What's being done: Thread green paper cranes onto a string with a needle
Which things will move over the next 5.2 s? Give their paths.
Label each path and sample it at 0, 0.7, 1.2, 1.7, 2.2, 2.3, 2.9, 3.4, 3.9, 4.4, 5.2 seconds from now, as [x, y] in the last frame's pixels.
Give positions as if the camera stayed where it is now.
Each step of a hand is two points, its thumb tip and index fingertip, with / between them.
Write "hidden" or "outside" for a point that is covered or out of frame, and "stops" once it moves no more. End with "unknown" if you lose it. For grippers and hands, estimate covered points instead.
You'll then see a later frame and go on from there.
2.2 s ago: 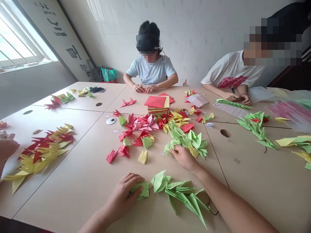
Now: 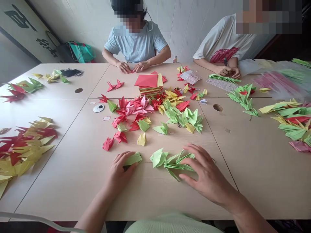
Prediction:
string of green paper cranes: [168, 162] [162, 162] [173, 163] [173, 163] [174, 162] [176, 162] [185, 161] [186, 160] [188, 150] [187, 131] [196, 123]
left hand: [135, 161]/[135, 153] [135, 163]/[135, 154] [135, 165]/[135, 152] [145, 171]/[139, 165] [168, 173]/[161, 161] [173, 176]/[165, 159] [194, 186]/[188, 162] [198, 178]/[200, 157] [194, 149]/[194, 151] [192, 121]/[184, 116] [188, 134]/[184, 106]
right hand: [184, 169]/[183, 166] [169, 162]/[167, 166] [137, 178]/[137, 168] [219, 156]/[214, 148] [222, 151]/[212, 148] [222, 151]/[212, 148] [222, 151]/[212, 147] [211, 156]/[206, 149] [215, 145]/[208, 153] [233, 94]/[211, 113] [236, 94]/[231, 117]

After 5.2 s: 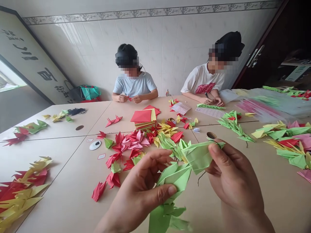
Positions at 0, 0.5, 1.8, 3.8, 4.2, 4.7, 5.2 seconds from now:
string of green paper cranes: [181, 175] [182, 173] [182, 174] [190, 174] [186, 179] [177, 179] [180, 195]
left hand: [174, 189]/[169, 156] [173, 183]/[169, 154] [176, 185]/[175, 159] [169, 198]/[170, 168] [177, 194]/[175, 162] [174, 180]/[174, 185] [174, 201]/[174, 199]
right hand: [208, 145]/[213, 164] [215, 145]/[214, 159] [203, 157]/[208, 174] unknown

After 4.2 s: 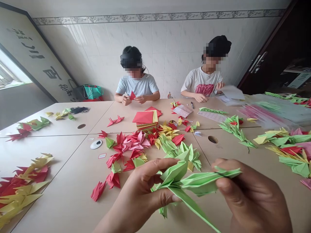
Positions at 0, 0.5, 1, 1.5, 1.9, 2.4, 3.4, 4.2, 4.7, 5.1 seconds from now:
string of green paper cranes: [190, 181] [180, 181] [183, 197] [183, 196] [182, 193] [180, 185] [174, 191] [182, 206] [176, 199] [174, 196]
left hand: [180, 196]/[178, 164] [177, 182]/[177, 187] [177, 203]/[177, 201] [178, 200]/[176, 203] [180, 193]/[176, 198] [187, 193]/[179, 183] [167, 171]/[184, 166] [185, 198]/[190, 189] [175, 180]/[182, 180] [170, 164]/[185, 172]
right hand: [212, 174]/[211, 186] [192, 181]/[195, 181] [216, 163]/[217, 183] [208, 154]/[211, 173] [232, 154]/[235, 175] [192, 173]/[190, 174] [191, 180]/[190, 190] [226, 165]/[226, 169] [216, 155]/[213, 139] [193, 184]/[195, 189]

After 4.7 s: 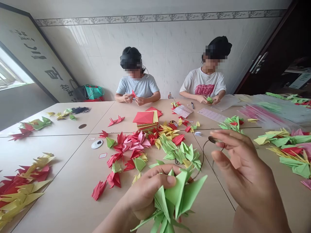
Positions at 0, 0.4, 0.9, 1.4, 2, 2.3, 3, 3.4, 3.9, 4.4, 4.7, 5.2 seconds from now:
string of green paper cranes: [176, 197] [174, 194] [174, 186] [165, 189] [166, 187] [182, 178] [186, 175] [188, 179] [186, 176] [184, 177] [180, 173] [191, 171]
left hand: [175, 179]/[182, 179] [170, 164]/[185, 172] [156, 155]/[177, 164] [154, 157]/[177, 165] [153, 153]/[172, 148] [158, 159]/[182, 162] [169, 165]/[182, 168] [169, 162]/[177, 168] [175, 181]/[182, 188] [187, 187]/[182, 194] [182, 178]/[183, 189] [187, 208]/[185, 174]
right hand: [215, 154]/[212, 139] [192, 183]/[194, 188] [191, 176]/[193, 182] [169, 182]/[172, 189] [164, 183]/[161, 163] [192, 160]/[188, 152] [213, 152]/[206, 146] [223, 169]/[217, 167] [194, 166]/[194, 158] [186, 175]/[187, 167] [196, 175]/[182, 151] [202, 150]/[200, 160]

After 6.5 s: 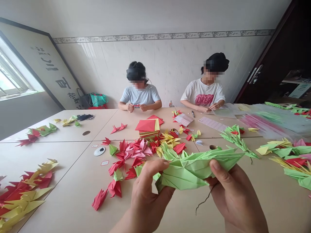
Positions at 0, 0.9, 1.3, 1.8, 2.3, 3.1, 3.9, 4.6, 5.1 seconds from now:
string of green paper cranes: [197, 170] [188, 174] [194, 169] [215, 166] [210, 163] [225, 187] [193, 168] [195, 189] [159, 188]
left hand: [166, 183]/[167, 166] [174, 185]/[164, 188] [168, 181]/[163, 167] [185, 185]/[183, 162] [166, 171]/[172, 168] [160, 170]/[160, 159] [169, 175]/[160, 163] [160, 164]/[172, 155] [149, 154]/[166, 157]
right hand: [209, 157]/[204, 161] [189, 174]/[180, 162] [188, 170]/[187, 170] [214, 163]/[209, 156] [217, 157]/[216, 162] [223, 190]/[237, 180] [193, 167]/[190, 165] [188, 184]/[188, 183] [164, 192]/[145, 184]

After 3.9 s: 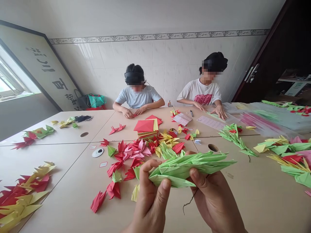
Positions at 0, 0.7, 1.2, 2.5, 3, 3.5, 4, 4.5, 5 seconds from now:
string of green paper cranes: [190, 168] [192, 189] [157, 189] [216, 161] [231, 146] [229, 147] [227, 148] [230, 151] [230, 151]
left hand: [167, 176]/[158, 164] [157, 165]/[170, 155] [147, 155]/[164, 157] [174, 184]/[168, 163] unknown
right hand: [191, 167]/[187, 166] [186, 184]/[186, 184] [163, 194]/[143, 186] [215, 152]/[211, 147] [225, 145]/[224, 141] unknown

